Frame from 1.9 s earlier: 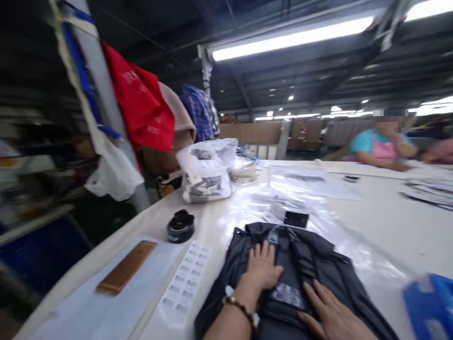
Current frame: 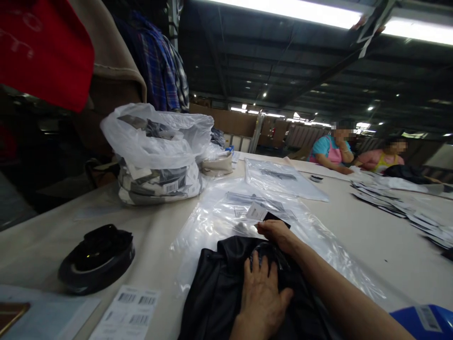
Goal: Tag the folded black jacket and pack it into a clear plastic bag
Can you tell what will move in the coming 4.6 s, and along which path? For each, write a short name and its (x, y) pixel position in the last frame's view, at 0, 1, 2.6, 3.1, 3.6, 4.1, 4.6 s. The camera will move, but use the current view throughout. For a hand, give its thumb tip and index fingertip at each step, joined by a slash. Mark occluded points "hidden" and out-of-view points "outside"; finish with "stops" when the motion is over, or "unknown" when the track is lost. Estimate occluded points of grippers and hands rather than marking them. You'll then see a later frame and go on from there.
bunch of paper hang tags: (266, 217) (250, 228) hidden (272, 271) (281, 298) (285, 336) (277, 332)
left hand: (293, 289)/(277, 264) (247, 236)/(245, 231) unknown
right hand: (256, 223)/(258, 230) (260, 253)/(252, 237) unknown

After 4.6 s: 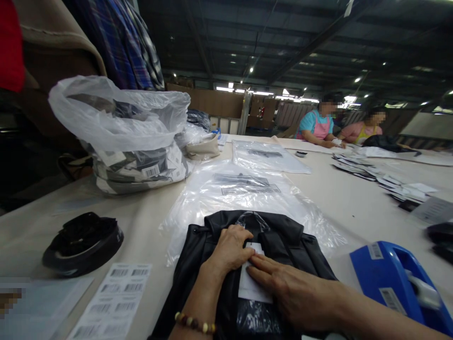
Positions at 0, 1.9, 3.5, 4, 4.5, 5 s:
folded black jacket: (251, 281) (274, 264) (298, 255) (295, 260) (291, 266) (286, 274)
bunch of paper hang tags: (253, 276) (252, 276) hidden hidden (264, 283) (264, 283)
left hand: (251, 251)/(254, 238) (259, 213)/(254, 213) (248, 224)/(265, 227) unknown
right hand: (284, 298)/(245, 274) (249, 285)/(247, 250) unknown

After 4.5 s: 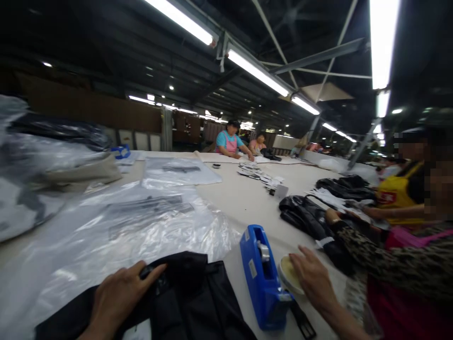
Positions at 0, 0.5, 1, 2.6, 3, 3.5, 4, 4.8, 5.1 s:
folded black jacket: (162, 298) (157, 309) (131, 311) (134, 295) (153, 327) stops
clear plastic garment bag: (134, 231) (134, 231) (134, 231) (134, 228) (124, 228) (127, 228) (132, 228) (136, 232) (139, 230)
right hand: (292, 261)/(288, 259) (165, 246)/(163, 241) (136, 253)/(144, 236) (139, 216)/(144, 224) (129, 216)/(137, 222) (152, 252)/(135, 226) (188, 219)/(177, 213) (214, 241)/(204, 234) (212, 247)/(204, 241)

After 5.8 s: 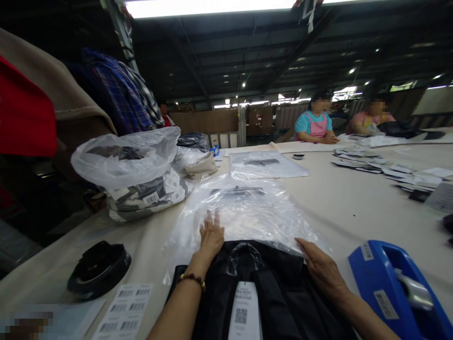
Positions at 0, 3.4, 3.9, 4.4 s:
clear plastic garment bag: (242, 213) (243, 264) (248, 265) (245, 257)
left hand: (219, 227)/(216, 212) (160, 321)/(140, 327) outside/(138, 328) outside/(158, 337)

